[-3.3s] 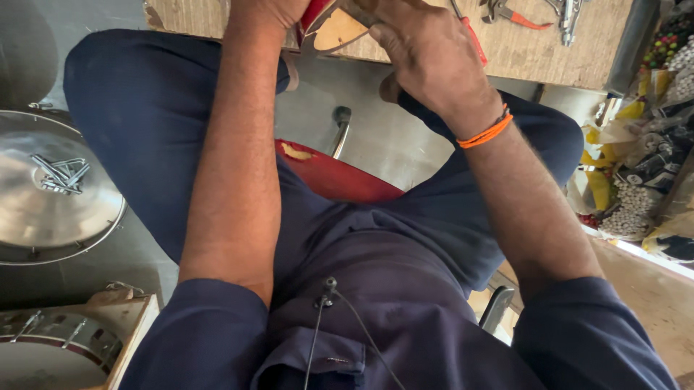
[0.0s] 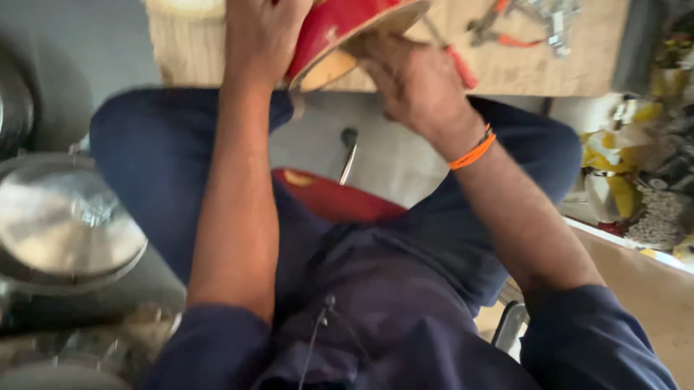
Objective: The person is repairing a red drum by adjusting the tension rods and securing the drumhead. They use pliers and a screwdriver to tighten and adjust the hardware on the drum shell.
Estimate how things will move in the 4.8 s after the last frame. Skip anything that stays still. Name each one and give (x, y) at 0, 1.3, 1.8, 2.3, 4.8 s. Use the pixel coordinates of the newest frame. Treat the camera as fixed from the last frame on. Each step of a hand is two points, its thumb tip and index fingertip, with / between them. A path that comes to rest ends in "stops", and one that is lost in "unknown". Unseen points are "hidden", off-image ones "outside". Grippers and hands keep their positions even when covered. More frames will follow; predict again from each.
red wooden drum shell: (352, 32) (338, 37) (338, 25) (335, 34) (316, 27)
right hand: (357, 62)/(355, 42) (356, 57)/(348, 45) (356, 63)/(347, 47) (353, 63)/(351, 50) (397, 97)/(380, 102)

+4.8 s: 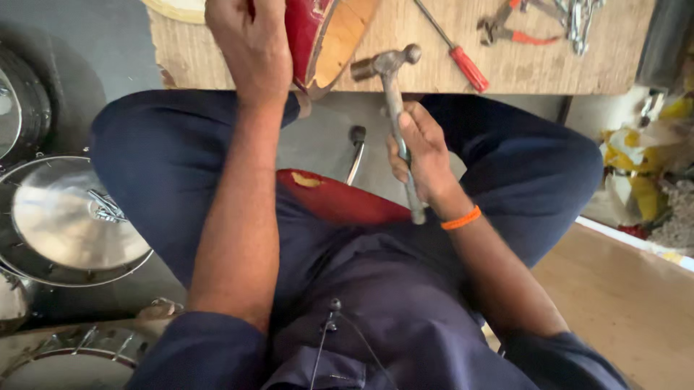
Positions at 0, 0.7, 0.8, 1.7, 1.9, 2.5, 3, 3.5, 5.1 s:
red wooden drum shell: (323, 38) (277, 49) (282, 53) (281, 55) (284, 54) (281, 51) (281, 59) (279, 43) (327, 49)
ball-peen hammer: (396, 114) (373, 91) (366, 97) (356, 101) (376, 86) (354, 99) (389, 72) hidden (540, 81)
left hand: outside (205, 37)/(245, 64) (210, 37)/(250, 63) (212, 39)/(240, 71) (209, 38)/(237, 71) (210, 42)/(239, 51) (227, 58)/(220, 45) (212, 13)/(225, 51) (292, 15)/(288, 27)
right hand: (405, 108)/(388, 112) (379, 92)/(359, 112) (374, 93)/(355, 114) (363, 101)/(351, 120) (380, 90)/(362, 108) (361, 102)/(350, 119) (398, 79)/(378, 98) unknown

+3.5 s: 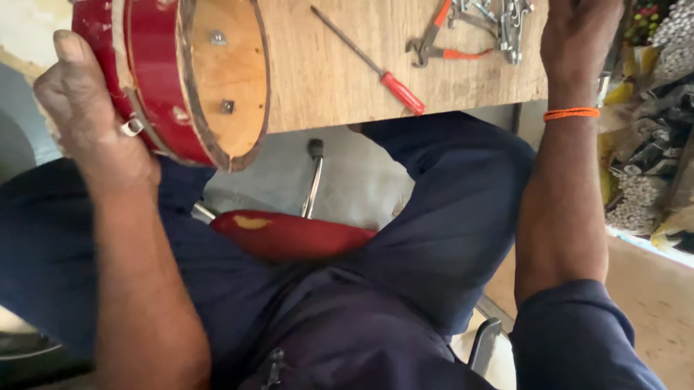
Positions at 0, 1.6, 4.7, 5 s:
red wooden drum shell: (176, 78) (218, 91) (208, 116) (211, 117)
orange-handled pincer pliers: (436, 44) hidden (239, 130) (253, 150)
left hand: (70, 63)/(112, 97) (158, 62)/(166, 70) (160, 74)/(145, 87) (165, 71)/(151, 101)

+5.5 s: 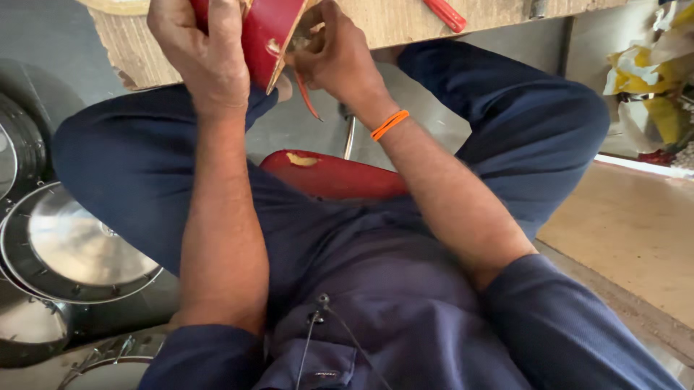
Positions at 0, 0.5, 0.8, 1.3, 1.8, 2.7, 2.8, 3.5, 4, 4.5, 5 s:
orange-handled pincer pliers: (300, 65) (304, 46) (300, 48) (300, 30) (301, 42) (294, 48) (297, 49) (312, 40) (309, 56) (306, 40) (304, 44)
left hand: outside/(219, 8) outside/(211, 13) outside/(213, 9) outside/(212, 2) outside/(217, 4) outside outside/(216, 1) outside/(206, 10) outside (177, 3)/outside (196, 10)/outside
right hand: (289, 54)/(308, 25) (289, 109)/(303, 1) (310, 100)/(313, 10) (315, 85)/(311, 36) (318, 84)/(322, 31) (308, 63)/(312, 46) (303, 58)/(314, 36) (320, 41)/(324, 26) (326, 54)/(329, 81) (326, 27)/(324, 51) (324, 33)/(314, 58)

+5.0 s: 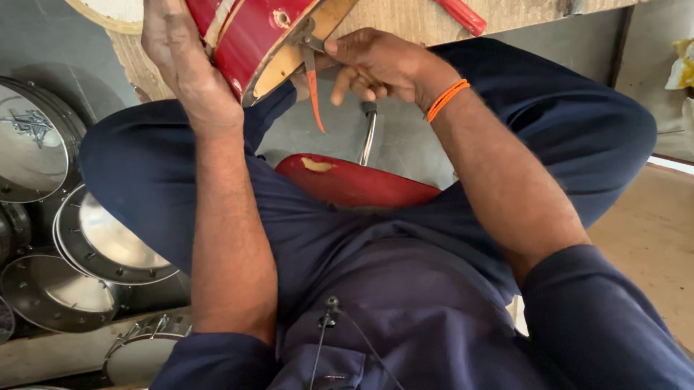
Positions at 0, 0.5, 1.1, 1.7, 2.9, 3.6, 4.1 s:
red wooden drum shell: (266, 41) (265, 39) (262, 32) (270, 26) (270, 30) (255, 40) (250, 41)
orange-handled pincer pliers: (311, 54) (314, 54) (309, 58) (307, 80) (304, 78) (311, 55) (304, 55)
left hand: (194, 32)/outside (191, 31)/outside (208, 25)/outside outside/(212, 7) outside/(212, 9) (154, 9)/(194, 22) (158, 12)/(200, 17)
right hand: (331, 43)/(324, 67) (332, 34)/(321, 74) (323, 35)/(309, 75) (319, 37)/(292, 90) (312, 75)/(301, 99) (325, 37)/(331, 57) (319, 40)/(322, 60)

